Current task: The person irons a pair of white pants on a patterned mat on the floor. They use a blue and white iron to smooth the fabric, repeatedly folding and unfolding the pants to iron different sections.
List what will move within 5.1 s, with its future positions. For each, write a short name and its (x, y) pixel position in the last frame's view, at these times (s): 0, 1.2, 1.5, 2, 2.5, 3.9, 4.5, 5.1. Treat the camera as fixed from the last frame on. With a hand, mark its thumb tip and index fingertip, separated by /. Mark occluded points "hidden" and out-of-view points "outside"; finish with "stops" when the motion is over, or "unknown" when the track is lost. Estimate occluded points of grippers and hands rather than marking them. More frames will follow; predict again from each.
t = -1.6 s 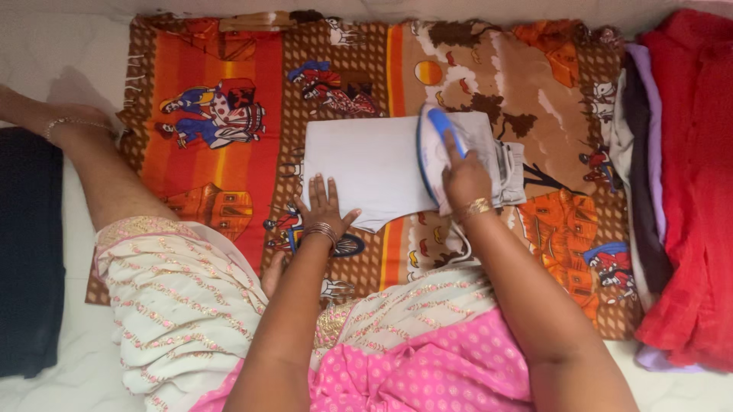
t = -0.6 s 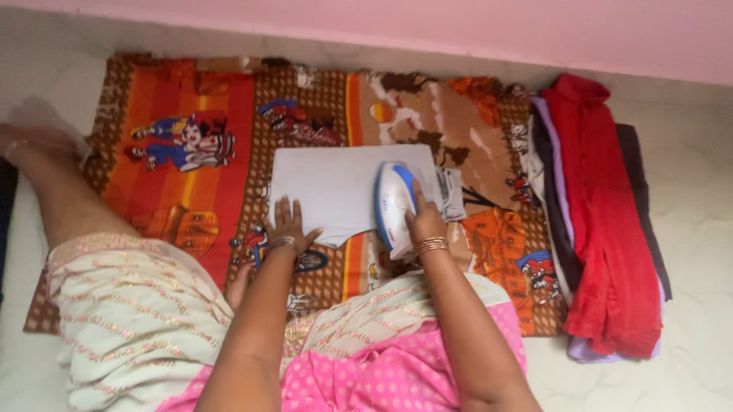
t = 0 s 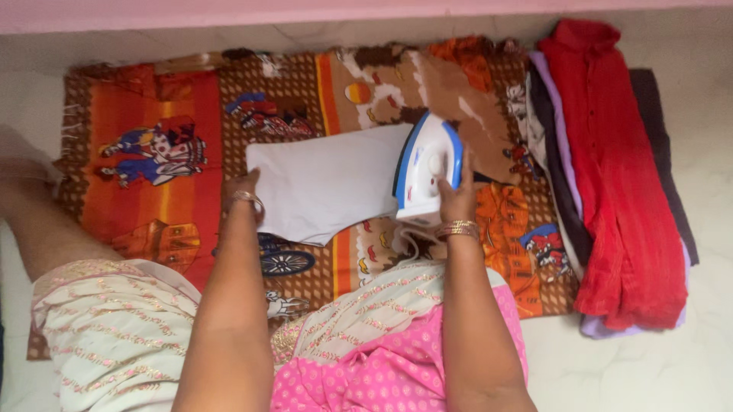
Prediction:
blue and white iron: (429, 168) (464, 149) (356, 182) (301, 184) (293, 127) (322, 124) (312, 174) (307, 165)
white drawstring pants: (332, 183) (336, 178) (320, 180) (327, 160) (311, 184) (312, 178) (305, 177) (303, 184)
left hand: (258, 170)/(253, 180) (336, 279)/(332, 259) (316, 265)/(277, 231) (315, 273)/(276, 230) (314, 270)/(276, 227) stops
right hand: (440, 182)/(467, 149) (472, 167)/(506, 136) (371, 195)/(380, 154) (313, 199)/(308, 161) (303, 129)/(291, 96) (333, 133)/(329, 92) (323, 184)/(315, 148) (318, 176)/(314, 136)

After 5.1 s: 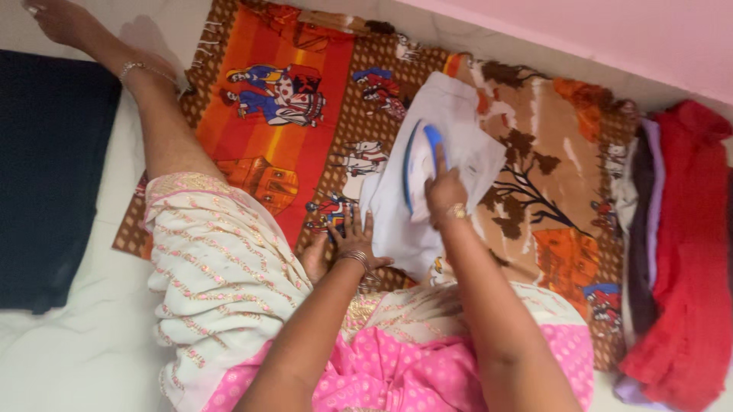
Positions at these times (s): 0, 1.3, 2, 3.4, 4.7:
blue and white iron: (424, 168) (422, 239) (464, 233) (618, 238) (625, 300)
white drawstring pants: (407, 183) (450, 178) (432, 180) (435, 191) (442, 199)
left hand: (392, 265)/(368, 211) (367, 270)/(363, 242) (366, 278)/(354, 247) (395, 299)/(398, 255) (412, 299)/(417, 260)
right hand: (429, 182)/(443, 145) (435, 247)/(428, 213) (460, 240)/(455, 204) (601, 245)/(613, 239) (604, 301)/(615, 296)

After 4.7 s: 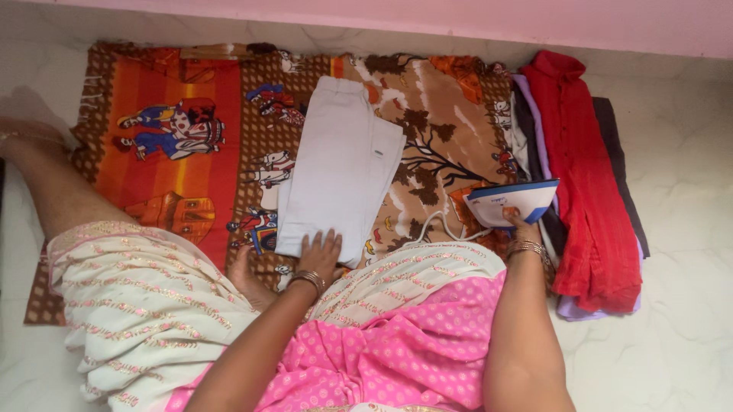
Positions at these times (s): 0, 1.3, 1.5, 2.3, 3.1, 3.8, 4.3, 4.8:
white drawstring pants: (340, 172) (268, 172) (261, 200) (258, 174) (63, 205) (88, 280) (272, 146) (298, 188)
left hand: (343, 271)/(337, 234) (197, 48)/(185, 42) (249, 154)/(194, 123) (254, 197)/(243, 178) outside outside outside (194, 177)/(200, 173)
right hand: (505, 214)/(515, 207) (362, 181)/(356, 184) (358, 190)/(355, 191) (333, 214)/(339, 191) (304, 222)/(304, 189) (349, 166)/(346, 162) (581, 108)/(577, 104) (449, 156)/(450, 154)

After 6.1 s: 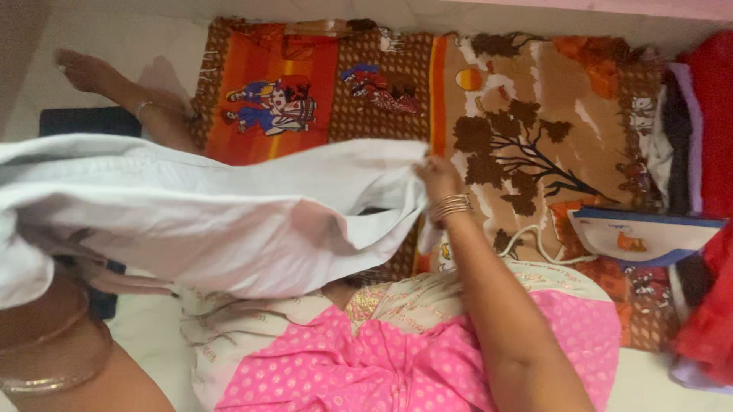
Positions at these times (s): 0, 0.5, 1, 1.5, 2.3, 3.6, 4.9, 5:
white drawstring pants: (223, 217) (394, 129) (390, 104) (417, 114) (388, 168) (385, 171) (391, 177) (392, 177)
left hand: (62, 136)/(36, 129) (215, 132)/(191, 113) (434, 157)/(459, 113) (364, 112)/(352, 108) (315, 198)/(306, 197) (304, 207)/(275, 175) (310, 206)/(280, 174) (310, 204)/(280, 173)
right hand: (417, 171)/(426, 169) (550, 170)/(562, 161) (524, 166)/(522, 167) (575, 123)/(578, 116) (549, 189)/(556, 177) (591, 182)/(594, 174) (616, 154)/(638, 144) (611, 152)/(634, 141)

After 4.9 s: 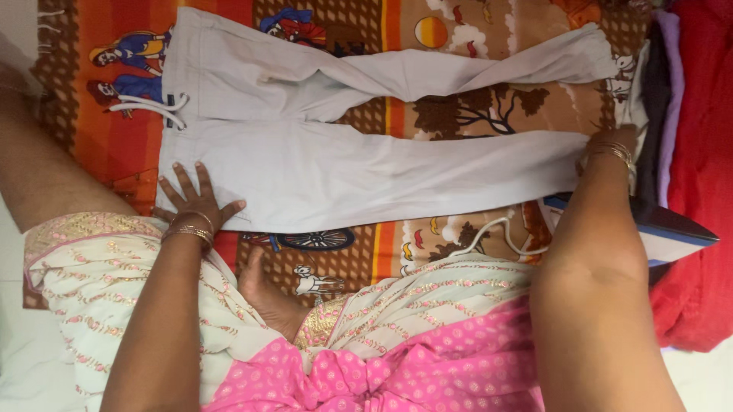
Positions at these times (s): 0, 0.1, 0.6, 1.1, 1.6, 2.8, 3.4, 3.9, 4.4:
blue and white iron: (653, 233) (653, 233) (653, 233) (626, 232) (676, 222) (535, 196) (537, 180) (549, 166) (548, 159)
white drawstring pants: (344, 154) (344, 155) (340, 144) (356, 147) (356, 147) (356, 147) (357, 147) (361, 140) (352, 124)
left hand: (246, 205)/(199, 164) (246, 202)/(200, 163) (248, 199)/(202, 160) (316, 210)/(308, 174) (369, 276)/(371, 233) (362, 256)/(365, 230) (371, 244)/(364, 220) (381, 148)/(378, 114) (387, 175)/(388, 141)
right hand: (583, 133)/(605, 121) (579, 130)/(602, 117) (531, 200)/(532, 193) (605, 243)/(626, 222) (677, 217)/(674, 212) (531, 187)/(574, 174) (532, 181)/(578, 160) (543, 170)/(585, 150) (540, 166)/(583, 143)

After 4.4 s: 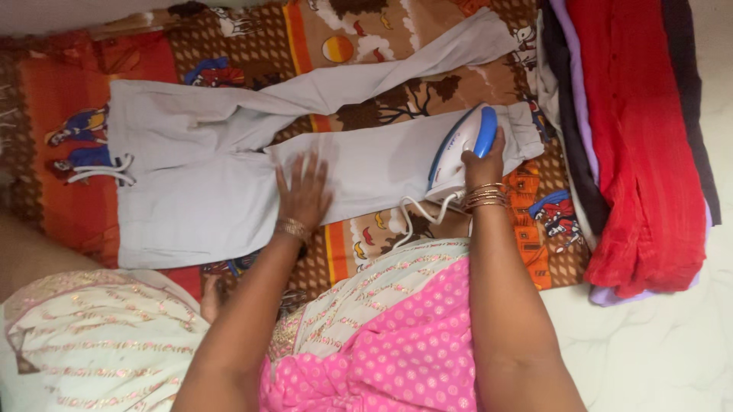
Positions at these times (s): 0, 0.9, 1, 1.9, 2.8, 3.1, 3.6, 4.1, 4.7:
blue and white iron: (464, 149) (484, 166) (484, 163) (464, 164) (378, 192) (384, 183) (420, 179) (474, 158) (344, 222)
left hand: (329, 194)/(321, 163) (285, 259)/(236, 230) (283, 257)/(234, 229) (285, 257)/(236, 229) (276, 258)/(228, 229) stops
right hand: (465, 156)/(500, 127) (483, 174)/(517, 141) (488, 172)/(524, 143) (468, 175)/(497, 136) (396, 211)/(377, 170) (404, 195)/(389, 156) (431, 198)/(431, 153) (463, 175)/(475, 132) (372, 228)/(340, 200)

